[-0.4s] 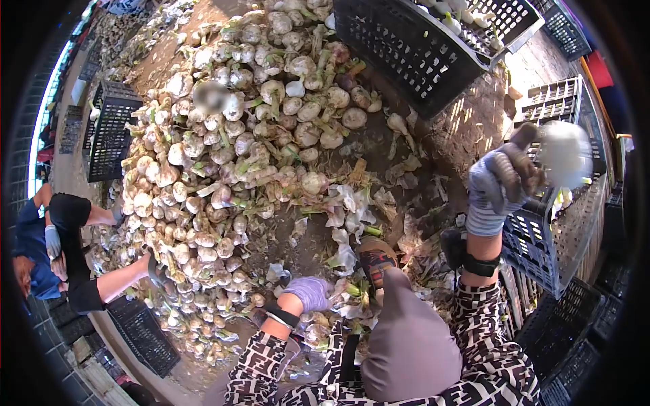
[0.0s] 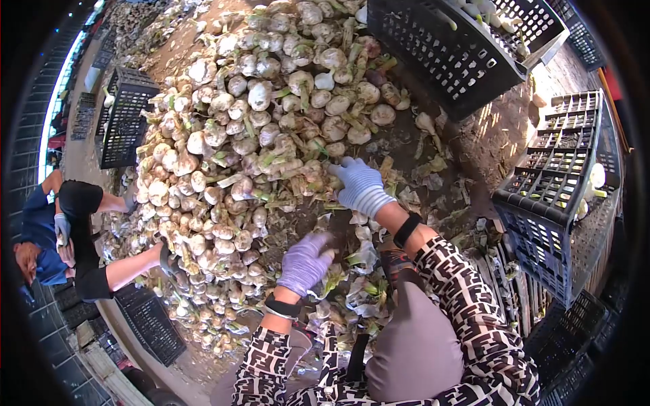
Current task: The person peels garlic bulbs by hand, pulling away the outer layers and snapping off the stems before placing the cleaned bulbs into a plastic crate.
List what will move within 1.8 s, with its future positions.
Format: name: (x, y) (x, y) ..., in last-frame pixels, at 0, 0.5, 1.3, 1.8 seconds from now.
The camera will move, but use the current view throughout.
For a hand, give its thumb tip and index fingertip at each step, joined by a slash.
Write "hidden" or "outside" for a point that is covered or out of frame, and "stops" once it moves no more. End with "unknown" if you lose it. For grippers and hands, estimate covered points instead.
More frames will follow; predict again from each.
garlic bulb with green stem: (339, 198) (328, 212) (349, 219) (348, 219)
left hand: (332, 255)/(332, 239) (324, 223)/(320, 199) (353, 234)/(353, 214) (340, 226)/(336, 204)
right hand: (343, 187)/(334, 166) (351, 216)/(341, 201) (357, 197)/(353, 201) (363, 215)/(352, 201)

